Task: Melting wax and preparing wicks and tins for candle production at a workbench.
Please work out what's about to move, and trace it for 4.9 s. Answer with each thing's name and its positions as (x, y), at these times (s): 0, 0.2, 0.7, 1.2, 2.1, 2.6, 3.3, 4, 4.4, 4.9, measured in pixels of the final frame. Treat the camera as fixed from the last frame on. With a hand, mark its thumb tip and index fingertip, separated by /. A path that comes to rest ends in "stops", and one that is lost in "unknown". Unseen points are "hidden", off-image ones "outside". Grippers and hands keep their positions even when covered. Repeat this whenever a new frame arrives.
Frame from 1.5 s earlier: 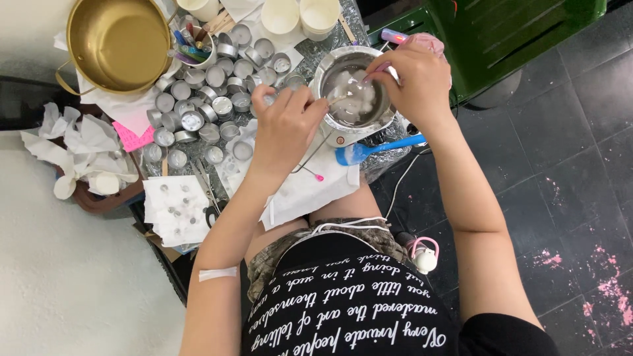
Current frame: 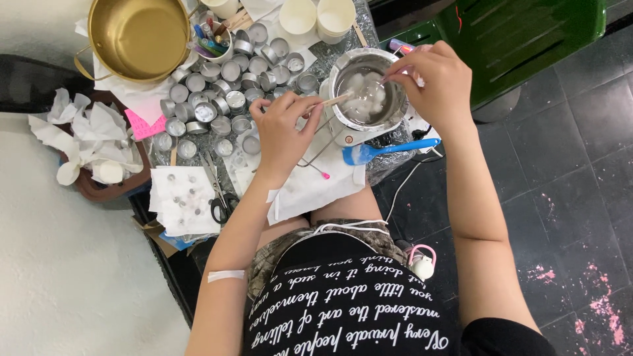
thin pink-handled stirring tool: (382, 82) (373, 87) (377, 74) (369, 78) (370, 76) (373, 77) (369, 82) (374, 78) (370, 75) (380, 75)
right hand: (392, 76)/(395, 73) (376, 84)/(378, 82) (387, 68)/(389, 63) (375, 78)/(375, 75) (373, 70)/(376, 68) (375, 76)/(376, 72) (376, 78)/(374, 77) (382, 75)/(381, 71) (376, 71)/(376, 69) (387, 65)/(388, 67)

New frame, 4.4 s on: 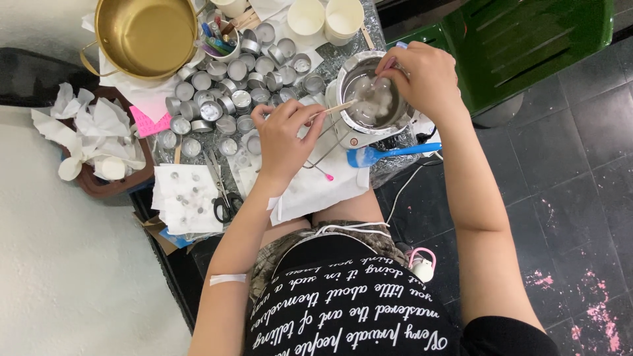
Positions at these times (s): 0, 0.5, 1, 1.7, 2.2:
thin pink-handled stirring tool: (377, 77) (386, 77) (385, 83) (386, 79) (392, 78)
right hand: (383, 74)/(382, 71) (393, 68)/(394, 70) (392, 79)/(392, 78) (390, 73)/(392, 72) (397, 68)/(399, 69)

